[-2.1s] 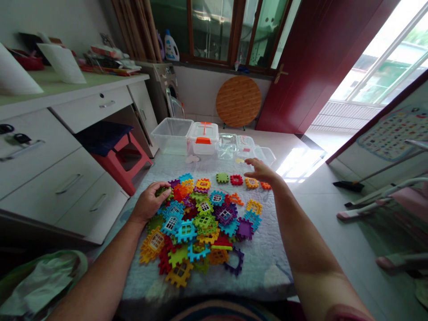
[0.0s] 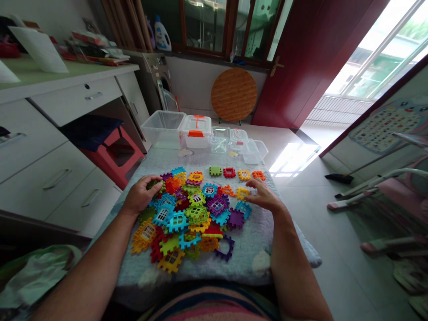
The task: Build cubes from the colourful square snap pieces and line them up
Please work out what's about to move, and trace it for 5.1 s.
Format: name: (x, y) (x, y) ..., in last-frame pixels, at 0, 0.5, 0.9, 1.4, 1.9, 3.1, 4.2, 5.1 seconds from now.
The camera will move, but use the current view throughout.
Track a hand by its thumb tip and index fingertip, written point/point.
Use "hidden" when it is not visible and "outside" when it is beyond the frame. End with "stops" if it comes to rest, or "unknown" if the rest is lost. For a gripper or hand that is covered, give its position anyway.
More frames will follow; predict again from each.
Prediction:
yellow square snap piece: (243, 193) (242, 193) (242, 193) (247, 174) (244, 174) stops
purple square snap piece: (167, 177) (167, 177) (167, 177) (167, 177) (167, 177) (167, 177) (162, 163) (158, 160)
left hand: (161, 183)/(161, 180) (161, 182)/(161, 180) (161, 182)/(161, 180) (161, 182)/(161, 179) (161, 182)/(160, 180) (154, 179)/(157, 174) (162, 169)/(162, 166) (157, 171)/(165, 162)
right hand: (246, 198)/(245, 189) (244, 198)/(242, 191) (239, 198)/(239, 190) (248, 180)/(245, 170) (245, 181)/(241, 171) (234, 190)/(232, 188) stops

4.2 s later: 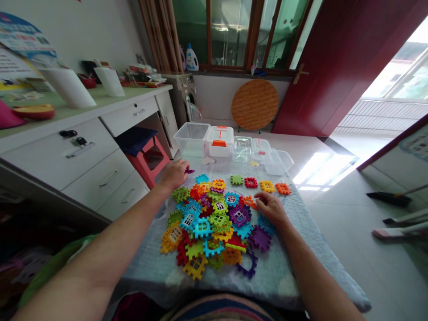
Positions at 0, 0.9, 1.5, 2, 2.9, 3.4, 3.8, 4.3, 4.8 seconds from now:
purple square snap piece: (189, 170) (186, 167) (190, 178) (180, 168) (176, 176) stops
solid blue snap piece: (202, 178) (202, 178) (202, 178) (202, 178) (205, 180) (203, 180) (193, 174) (195, 198) (197, 201)
left hand: (189, 176)/(188, 173) (184, 178)/(191, 169) (186, 185)/(193, 181) (177, 177)/(184, 171) (201, 182)/(206, 177) (200, 181)/(204, 179) (189, 171)/(193, 169) (197, 199)/(198, 194) (188, 280)/(185, 216)

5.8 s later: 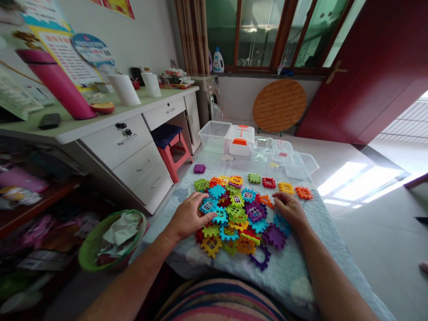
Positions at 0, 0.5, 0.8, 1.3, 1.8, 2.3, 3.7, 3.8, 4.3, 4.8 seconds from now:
blue window snap piece: (208, 206) (214, 189) (218, 190) (214, 165) stops
yellow open-frame snap piece: (235, 180) (235, 180) (235, 180) (235, 180) (235, 180) (235, 180) (237, 183) (237, 182) (252, 190) (252, 209)
orange window snap piece: hidden hidden hidden hidden hidden hidden hidden hidden (255, 189) (257, 208)
left hand: (214, 212)/(210, 197) (216, 196)/(216, 180) (222, 195)/(219, 179) (214, 174)/(215, 157) (213, 178)/(221, 163) (211, 175)/(221, 161) (234, 182)/(237, 179) (234, 181)/(238, 179) (247, 190)/(254, 189) (229, 184)/(235, 182)

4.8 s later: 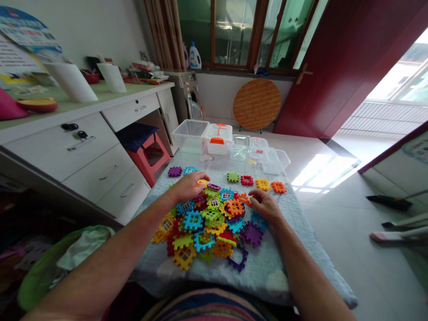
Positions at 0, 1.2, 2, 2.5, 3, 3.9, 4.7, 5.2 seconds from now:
orange window snap piece: (235, 207) (257, 200) (254, 201) (253, 199) (226, 206) (259, 198) (282, 184) (278, 185)
left hand: (204, 186)/(211, 183) (181, 187)/(181, 184) (189, 183)/(191, 180) (197, 182)/(197, 180) (211, 202)/(224, 200) (184, 186)/(183, 183) stops
right hand: (251, 198)/(248, 197) (251, 205)/(254, 195) (246, 200)/(244, 197) (247, 199)/(245, 196) (228, 212)/(229, 191) (258, 202)/(261, 189) (280, 192)/(279, 180) (281, 193)/(274, 183)

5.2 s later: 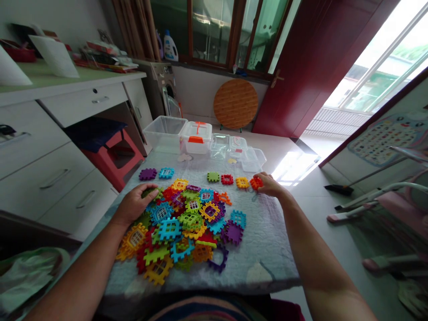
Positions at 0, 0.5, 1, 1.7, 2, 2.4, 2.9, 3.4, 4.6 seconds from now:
left hand: (158, 191)/(157, 188) (157, 191)/(158, 188) (148, 194)/(155, 185) (151, 191)/(155, 187) (154, 199)/(159, 189) (150, 195)/(145, 191) (148, 196)/(146, 194) (157, 204)/(155, 188) (158, 208)/(159, 186)
right hand: (259, 190)/(253, 181) (255, 187)/(253, 173) (232, 203)/(228, 202) stops

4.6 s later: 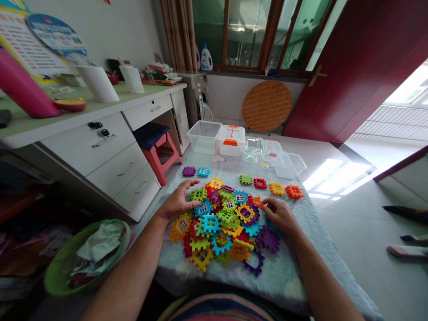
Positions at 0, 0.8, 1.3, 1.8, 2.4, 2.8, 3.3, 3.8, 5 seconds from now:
green window snap piece: (198, 194) (198, 194) (204, 192) (206, 191) (210, 190) (217, 186) (245, 176) stops
red square snap piece: hidden hidden hidden hidden hidden (205, 191) (205, 191) (205, 191) (194, 188)
left hand: (200, 202)/(201, 182) (199, 201)/(200, 183) (207, 200)/(205, 180) (208, 201)/(204, 179) (207, 199)/(206, 182) (206, 196)/(203, 180) (195, 183)/(195, 180) (195, 184)/(195, 181) (199, 191)/(199, 184)
right hand: (263, 207)/(261, 206) (266, 206)/(264, 204) (213, 202)/(208, 181) (213, 199)/(209, 187) (211, 201)/(210, 185) (218, 195)/(217, 179) (248, 183)/(245, 172) (246, 186)/(244, 174) (270, 205)/(268, 202)

